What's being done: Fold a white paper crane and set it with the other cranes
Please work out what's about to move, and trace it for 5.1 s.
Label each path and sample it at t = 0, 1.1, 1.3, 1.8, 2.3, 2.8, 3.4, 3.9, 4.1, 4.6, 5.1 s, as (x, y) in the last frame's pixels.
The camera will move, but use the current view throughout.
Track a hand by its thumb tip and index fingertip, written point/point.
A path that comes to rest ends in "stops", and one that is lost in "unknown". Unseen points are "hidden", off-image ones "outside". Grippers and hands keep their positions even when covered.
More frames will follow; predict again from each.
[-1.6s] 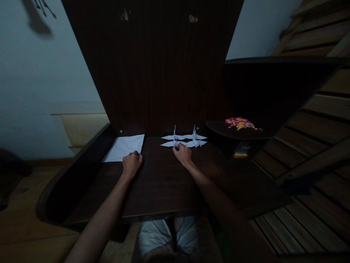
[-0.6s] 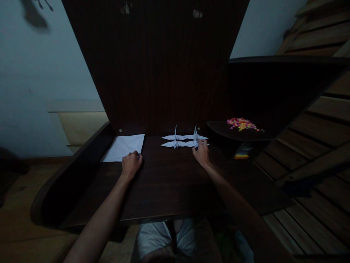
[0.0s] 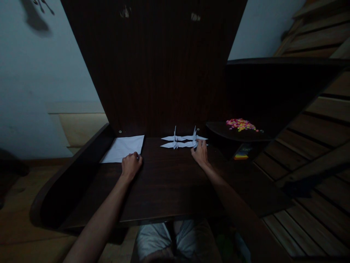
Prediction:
white square paper sheet: (124, 148) (153, 159) (160, 162) (170, 174) (164, 175) (161, 160) (161, 158) (168, 162) (170, 161) (165, 166) (163, 163)
right hand: (194, 148)/(195, 141) (182, 163)/(180, 158) (194, 161)/(178, 162) (186, 170)/(187, 162) (179, 167)/(177, 159) (173, 167)/(173, 162) (173, 163)/(171, 161) (174, 155)/(169, 157) (176, 152)/(167, 157) (172, 161)/(170, 164) (171, 164)/(167, 159)

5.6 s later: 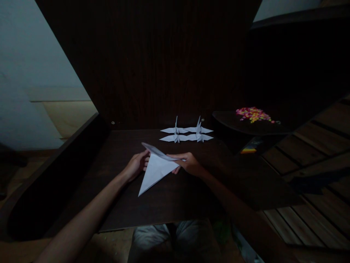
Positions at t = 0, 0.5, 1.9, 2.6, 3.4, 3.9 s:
white square paper sheet: (157, 165) (157, 167) (164, 164) (165, 164) stops
left hand: (151, 151)/(154, 158) (156, 162)/(154, 149) (163, 169)/(166, 158) stops
right hand: (172, 161)/(165, 157) (175, 162)/(169, 158) (174, 160)/(170, 158) (168, 167)/(166, 155) (184, 161)/(180, 158) (185, 159)/(184, 159)

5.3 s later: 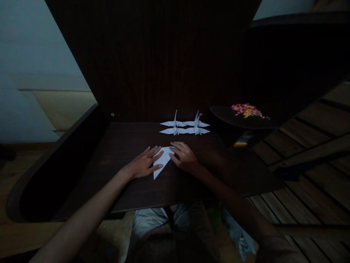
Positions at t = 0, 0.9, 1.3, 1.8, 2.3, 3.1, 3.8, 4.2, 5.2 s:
white square paper sheet: (162, 159) (158, 161) (160, 161) (159, 161) (158, 160) (162, 157) (165, 159) (163, 157) (156, 153)
left hand: (161, 167)/(164, 152) (154, 184)/(163, 156) (155, 162)/(161, 154) (155, 159)/(161, 152) (155, 160)/(156, 144) (153, 154)/(155, 151) (149, 150)/(154, 147) (155, 152)/(155, 151) (161, 157)/(160, 164)
right hand: (171, 154)/(168, 149) (161, 165)/(159, 150) (159, 171)/(159, 150) (152, 184)/(161, 149) (154, 176)/(159, 150) (164, 157)/(171, 139) (169, 156)/(166, 156) (170, 153)/(164, 148) (164, 154)/(163, 154)

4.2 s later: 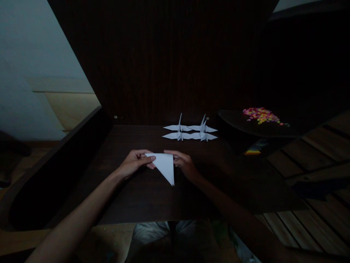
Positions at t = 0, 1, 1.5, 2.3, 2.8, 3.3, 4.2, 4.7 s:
white square paper sheet: (165, 164) (157, 161) (158, 157) (158, 157) (158, 157) (157, 157) (160, 158) (157, 156)
left hand: (156, 159)/(157, 157) (162, 165)/(162, 173) (163, 162)/(161, 171) (162, 163)/(156, 171) (162, 164)/(160, 165) (161, 162)/(161, 160) (165, 167)/(164, 168) (163, 166)/(164, 164)
right hand: (173, 160)/(166, 155) (165, 163)/(165, 161) (169, 156)/(168, 160) (171, 155)/(170, 158) (170, 157)/(171, 157) (169, 158)/(168, 156) (167, 160)/(168, 160) (170, 156)/(167, 157)

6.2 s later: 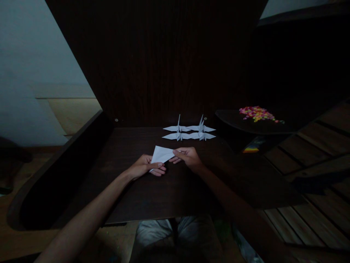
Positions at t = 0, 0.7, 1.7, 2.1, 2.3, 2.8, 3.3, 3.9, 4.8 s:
white square paper sheet: (161, 156) (165, 164) (164, 167) (164, 167) (164, 168) (162, 168) (164, 164) stops
left hand: (164, 166)/(163, 167) (163, 170)/(168, 161) (163, 175)/(169, 162) (163, 177)/(168, 162) (163, 178)/(168, 163) (162, 176)/(167, 161) (151, 162)/(159, 160) (157, 161)/(159, 159) (158, 166)/(159, 158)
right hand: (172, 152)/(171, 155) (174, 157)/(173, 156) (166, 166)/(163, 156) (165, 169)/(164, 155) (165, 169)/(164, 155) (164, 169)/(163, 155) (166, 169)/(167, 165) (165, 176)/(165, 160) (166, 181)/(166, 160)

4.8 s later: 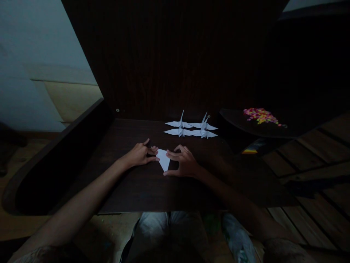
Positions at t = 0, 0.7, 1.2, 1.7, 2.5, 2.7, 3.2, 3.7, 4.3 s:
white square paper sheet: (164, 159) (164, 159) (166, 154) (171, 154) (174, 153) (175, 154) (179, 163) (181, 167) (181, 163)
left hand: (158, 160)/(159, 153) (156, 156)/(157, 134) (157, 155)/(158, 147) (160, 149)/(159, 149) (158, 148)/(160, 151) (159, 150)/(163, 146) (162, 150)/(159, 160) (164, 162)/(160, 167) (158, 143)/(162, 159)
right hand: (165, 175)/(166, 154) (168, 169)/(167, 149) (174, 152)/(172, 154) (181, 148)/(180, 150) (178, 152)/(176, 149) (177, 154)/(176, 152) (179, 155)/(176, 153) (183, 156)/(178, 159) (183, 153)/(178, 155)

